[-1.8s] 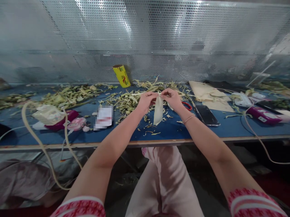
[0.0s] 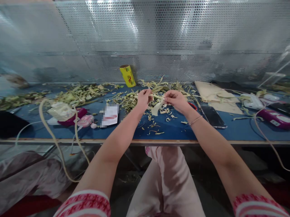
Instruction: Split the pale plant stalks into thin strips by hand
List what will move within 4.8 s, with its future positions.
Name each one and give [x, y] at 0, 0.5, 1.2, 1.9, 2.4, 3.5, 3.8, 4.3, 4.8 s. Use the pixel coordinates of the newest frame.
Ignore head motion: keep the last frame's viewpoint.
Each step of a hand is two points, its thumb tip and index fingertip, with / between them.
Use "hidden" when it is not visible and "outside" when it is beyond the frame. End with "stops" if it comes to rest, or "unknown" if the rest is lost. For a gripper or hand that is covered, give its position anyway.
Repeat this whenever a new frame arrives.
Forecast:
pale plant stalk: [157, 106] [165, 107] [165, 105] [158, 95] [165, 102] [160, 99] [158, 98] [161, 101] [162, 101]
left hand: [150, 88]/[150, 91] [169, 99]/[164, 101] [165, 96]/[162, 98] [148, 88]/[147, 91] [167, 95]/[163, 96] [159, 93]/[157, 95] [156, 92]/[155, 94] [160, 96]/[157, 99] [161, 97]/[156, 99]
right hand: [163, 99]/[164, 98] [165, 93]/[168, 94] [164, 95]/[167, 96] [170, 89]/[171, 90] [165, 93]/[168, 95] [163, 96]/[167, 95] [164, 95]/[167, 94] [162, 102]/[163, 101] [163, 96]/[164, 105]

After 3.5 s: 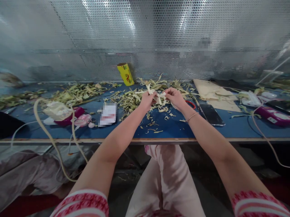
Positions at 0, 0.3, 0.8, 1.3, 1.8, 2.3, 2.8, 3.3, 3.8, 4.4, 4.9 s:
left hand: [158, 91]/[156, 93] [154, 91]/[154, 92] [159, 95]/[156, 97] [160, 96]/[155, 98] [159, 99]/[157, 101] [157, 97]/[155, 99] [157, 94]/[155, 95] [154, 93]/[154, 94] stops
right hand: [162, 94]/[165, 94] [162, 94]/[166, 92] [161, 101]/[162, 100] [161, 94]/[163, 103] [169, 92]/[169, 100] [155, 102]/[163, 107] [160, 104]/[162, 104] [159, 107]/[160, 100] [161, 103]/[160, 99] [161, 103]/[159, 98] [164, 100]/[160, 100]

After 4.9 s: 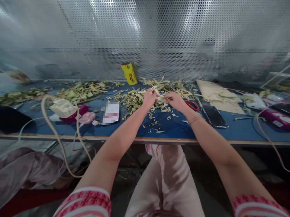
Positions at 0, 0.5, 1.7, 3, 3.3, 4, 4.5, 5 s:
pale plant stalk: [160, 98] [164, 99] [171, 104] [170, 98] [170, 99] [170, 100] stops
left hand: [157, 92]/[157, 92] [160, 92]/[159, 93] [171, 97]/[168, 99] [170, 97]/[166, 97] [172, 100]/[165, 97] [166, 96]/[165, 96] [167, 95]/[166, 95] [167, 93]/[164, 98]
right hand: [167, 101]/[163, 100] [168, 96]/[168, 94] [169, 91]/[171, 91] [168, 95]/[168, 95] [168, 95]/[168, 96] [169, 93]/[170, 96] [168, 93]/[169, 95] [165, 95]/[168, 93]

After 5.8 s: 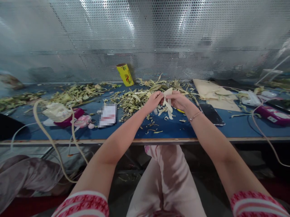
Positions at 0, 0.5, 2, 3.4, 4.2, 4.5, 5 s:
pale plant stalk: [166, 101] [167, 101] [164, 102] [160, 106] [164, 105] [161, 98] [162, 98]
left hand: [165, 94]/[162, 99] [164, 94]/[162, 99] [165, 103]/[167, 99] [166, 97]/[166, 100] [165, 99]/[163, 99] [163, 93]/[160, 93] [163, 96]/[162, 96]
right hand: [164, 97]/[166, 96] [165, 98]/[166, 96] [165, 96]/[163, 92] [164, 96]/[164, 95] [163, 95]/[164, 90] [166, 89]/[166, 90] [162, 93]/[161, 94]

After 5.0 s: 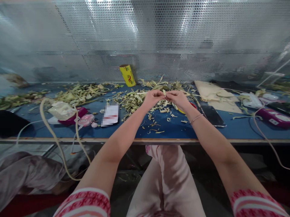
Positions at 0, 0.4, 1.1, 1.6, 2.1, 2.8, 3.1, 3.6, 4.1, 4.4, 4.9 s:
pale plant stalk: [164, 98] [163, 98] [147, 88] [153, 90] [155, 93] [168, 102] [169, 103] [169, 103] [168, 105] [167, 103] [165, 100]
thin dark plant strip: hidden hidden hidden hidden [167, 98] [166, 94] [165, 96] [165, 96] [176, 91] [174, 92] [172, 92]
left hand: [166, 97]/[164, 96] [166, 97]/[164, 97] [149, 90]/[148, 89] [155, 92]/[154, 92] [153, 92]/[152, 92] [164, 102]/[166, 93] [166, 103]/[167, 92] [165, 102]/[166, 103] [164, 103]/[167, 103] [163, 102]/[167, 93] [161, 97]/[165, 91]
right hand: [164, 94]/[164, 95] [164, 95]/[163, 95] [172, 104]/[170, 104] [173, 106]/[173, 107] [168, 96]/[168, 96] [169, 91]/[169, 90] [168, 94]/[167, 92] [167, 93]/[168, 93] [179, 83]/[181, 84] [176, 85]/[178, 86] [175, 87]/[176, 87]

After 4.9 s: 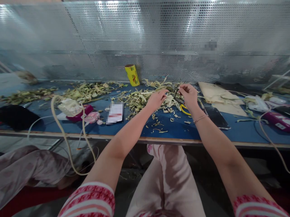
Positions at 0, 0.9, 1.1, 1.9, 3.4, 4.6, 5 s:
pale plant stalk: [169, 100] [169, 102] [167, 100] [168, 93] stops
thin dark plant strip: [176, 93] [169, 97] stops
left hand: [165, 98]/[169, 92] [166, 99]/[168, 99] [165, 98]/[167, 97] [166, 96]/[166, 95] [169, 96]/[166, 96] [170, 95]/[168, 95] [170, 97]/[168, 96]
right hand: [179, 87]/[180, 87] [170, 98]/[166, 97] [170, 98]/[169, 97] [169, 99]/[167, 96] [171, 97]/[168, 96] [170, 95]/[167, 95] [171, 96]/[169, 93]

